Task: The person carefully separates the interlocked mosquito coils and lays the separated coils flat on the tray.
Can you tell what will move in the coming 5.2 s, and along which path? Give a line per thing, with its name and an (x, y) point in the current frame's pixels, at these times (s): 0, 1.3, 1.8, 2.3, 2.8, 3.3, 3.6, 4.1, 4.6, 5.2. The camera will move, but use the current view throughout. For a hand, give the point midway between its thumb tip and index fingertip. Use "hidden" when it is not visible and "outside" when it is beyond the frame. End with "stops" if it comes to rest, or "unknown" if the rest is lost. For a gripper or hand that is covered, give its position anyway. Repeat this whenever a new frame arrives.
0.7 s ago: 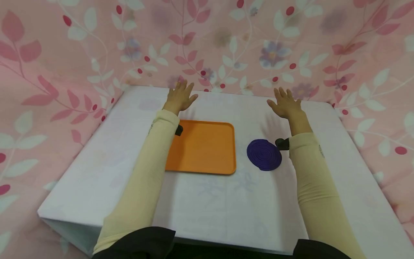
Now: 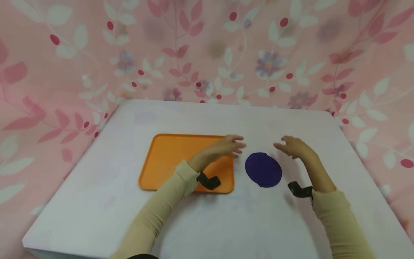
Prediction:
purple spiral mosquito coil: (263, 170) (265, 163) (254, 143) (246, 149) (244, 155) (237, 162) (233, 163) (231, 155) (212, 139) (193, 156)
purple spiral mosquito coil: (264, 170) (265, 163) (255, 143) (255, 154) (259, 159) (261, 157) (262, 157) (267, 148) (280, 132) (290, 127)
left hand: (241, 139) (247, 157) (238, 142) (239, 142) (239, 153) (235, 155) (233, 157) (226, 149) (203, 141) (189, 165)
right hand: (277, 140) (273, 153) (267, 132) (257, 141) (255, 146) (258, 146) (259, 146) (274, 138) (296, 121) (309, 120)

